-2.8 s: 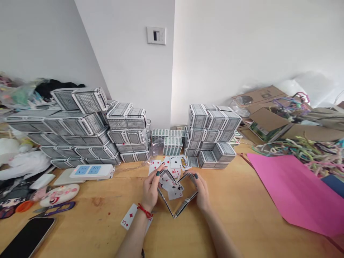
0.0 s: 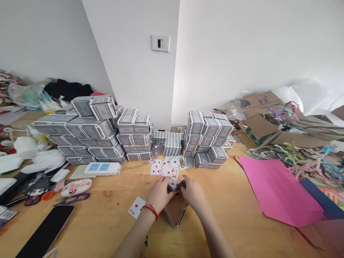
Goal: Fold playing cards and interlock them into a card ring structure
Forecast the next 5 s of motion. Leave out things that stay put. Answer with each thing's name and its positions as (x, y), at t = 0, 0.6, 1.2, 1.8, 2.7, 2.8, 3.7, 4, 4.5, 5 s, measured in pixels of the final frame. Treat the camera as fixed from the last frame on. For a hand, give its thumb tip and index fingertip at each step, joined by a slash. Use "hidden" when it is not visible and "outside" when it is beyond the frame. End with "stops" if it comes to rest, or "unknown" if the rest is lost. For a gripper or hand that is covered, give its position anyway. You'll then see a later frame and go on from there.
heart-shaped ring of folded cards: (176, 204) (175, 213) (171, 225) (168, 213) (168, 187) stops
pair of red heart cards (four and three): (169, 167) (169, 167) hidden hidden hidden hidden (190, 175) (191, 179) (200, 176) (177, 166)
three of diamonds card: (137, 208) (137, 208) (137, 208) (137, 208) (137, 208) (140, 213) (140, 201) (140, 201) (141, 201) (140, 194)
bunch of loose face-up playing cards: (173, 177) (173, 177) (170, 177) (187, 174) (195, 195) stops
left hand: (173, 192)/(173, 180) (173, 196)/(175, 192) (164, 210)/(165, 209) (163, 197)/(163, 196) (139, 199)/(143, 182) (134, 215)/(140, 192) (138, 193)/(140, 187) (138, 191)/(140, 187) (138, 190)/(139, 186) (173, 167)/(172, 156)
right hand: (184, 188)/(183, 177) (184, 190)/(179, 188) (162, 200)/(156, 178) (182, 195)/(176, 185) (190, 178)/(188, 169) (190, 178)/(189, 168) (192, 165)/(191, 167) (192, 188)/(197, 178) (200, 178)/(201, 179) (180, 168)/(183, 170)

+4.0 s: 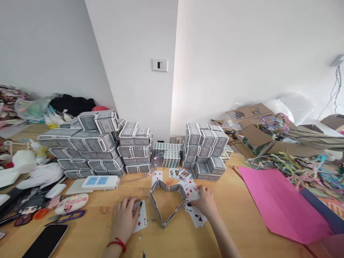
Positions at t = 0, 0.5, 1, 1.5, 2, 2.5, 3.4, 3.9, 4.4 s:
pair of red heart cards (four and three): (191, 192) (200, 188) (176, 177) (175, 169) (177, 174) (173, 169) (175, 169) (176, 169) (179, 167)
three of diamonds card: (140, 216) (140, 217) (141, 206) stops
left hand: (137, 207)/(139, 202) (137, 206)/(138, 201) (173, 179)/(171, 168) (170, 165)/(172, 165) (171, 172)/(170, 176) (166, 169)/(165, 176) (169, 169)/(167, 176) (171, 169)/(172, 173) (168, 163)/(173, 162)
right hand: (193, 202)/(198, 191) (201, 191)/(201, 192) (179, 180)/(182, 182) (177, 173)/(180, 171) (183, 161)/(192, 174) (179, 168)/(179, 171) (182, 167)/(180, 169) (183, 168)/(179, 167) (187, 166)/(182, 166)

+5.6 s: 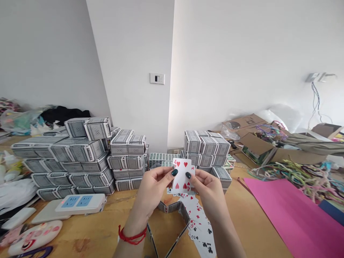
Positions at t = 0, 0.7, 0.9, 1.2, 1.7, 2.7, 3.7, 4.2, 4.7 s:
pair of red heart cards (four and three): (182, 176) (181, 178) (181, 177) (181, 178) (181, 178) (181, 179) (183, 178) (182, 179) (189, 174)
left hand: (176, 172)/(178, 170) (173, 170)/(177, 167) (173, 172)/(175, 168) (174, 172)/(176, 169) (171, 171)/(174, 173) (170, 169)/(172, 176) (172, 171)/(168, 188) (170, 171)/(168, 189) (180, 174)/(182, 177)
right hand: (189, 174)/(183, 170) (189, 175)/(187, 177) (189, 175)/(188, 179) (190, 176)/(189, 179) (189, 177)/(188, 179) (185, 178)/(188, 181) (190, 177)/(189, 177) (189, 176)/(188, 176) (197, 171)/(195, 170)

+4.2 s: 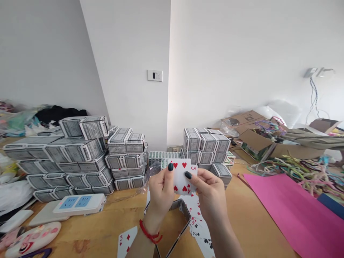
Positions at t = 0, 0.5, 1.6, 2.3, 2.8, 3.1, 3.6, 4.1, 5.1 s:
pair of red heart cards (four and three): (182, 177) (189, 172) (183, 177) (193, 171) (186, 168) (188, 171) (188, 174) (174, 175) (175, 177)
left hand: (170, 169)/(168, 187) (180, 172)/(182, 174) (172, 177)/(173, 178) (189, 187)/(191, 190) (176, 172)/(174, 172) (179, 174)/(178, 176) (181, 176)/(180, 181) (188, 179)/(170, 159) (177, 166)/(176, 160)
right hand: (189, 174)/(188, 174) (197, 168)/(195, 167) (196, 175)/(187, 170) (196, 172)/(194, 170) (208, 164)/(196, 168) (206, 167)/(195, 164) (199, 170)/(190, 164) (182, 176)/(176, 185) (184, 173)/(176, 183)

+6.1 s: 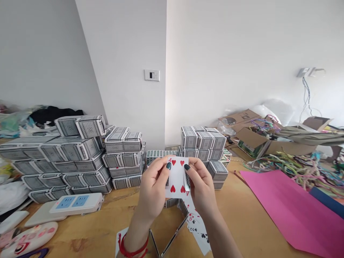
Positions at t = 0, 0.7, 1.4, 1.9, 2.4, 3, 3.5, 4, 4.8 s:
pair of red heart cards (four and three): (177, 177) (181, 177) (179, 178) (183, 184) (173, 196) (174, 178) (170, 179) (174, 163) (172, 181)
left hand: (170, 166)/(176, 157) (169, 168)/(174, 157) (170, 167)/(175, 158) (171, 170)/(179, 168) (165, 178)/(174, 183) (178, 165)/(175, 170) (170, 163)/(167, 171) (175, 165)/(171, 160) (169, 179)/(173, 176)
right hand: (189, 165)/(184, 164) (190, 166)/(187, 158) (189, 165)/(185, 159) (187, 168)/(186, 168) (177, 174)/(179, 184) (180, 168)/(177, 172) (178, 172)/(172, 177) (185, 164)/(182, 166) (178, 174)/(173, 174)

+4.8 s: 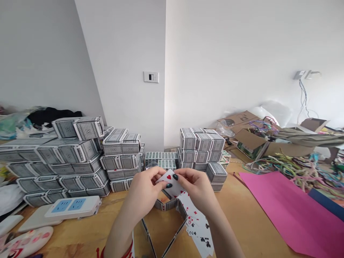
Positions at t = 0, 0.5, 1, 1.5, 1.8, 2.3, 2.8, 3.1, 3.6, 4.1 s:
pair of red heart cards (four and three): (170, 183) (175, 173) (173, 177) (173, 183) (178, 187) (164, 188) (165, 183) (164, 178) (166, 180) (174, 174)
left hand: (167, 181)/(171, 178) (168, 172)/(173, 163) (165, 169)/(170, 162) (163, 172)/(169, 172) (162, 177)/(169, 178) (158, 176)/(170, 179) (161, 173)/(173, 174) (172, 174)/(171, 160) (167, 166)/(168, 169) (166, 169)/(168, 171)
right hand: (176, 176)/(171, 176) (187, 167)/(183, 166) (183, 170)/(182, 169) (182, 173)/(181, 171) (181, 176)/(183, 175) (173, 176)/(170, 182) (171, 177)/(166, 184) (170, 177)/(164, 182) (173, 181)/(163, 180) (178, 171)/(180, 166)

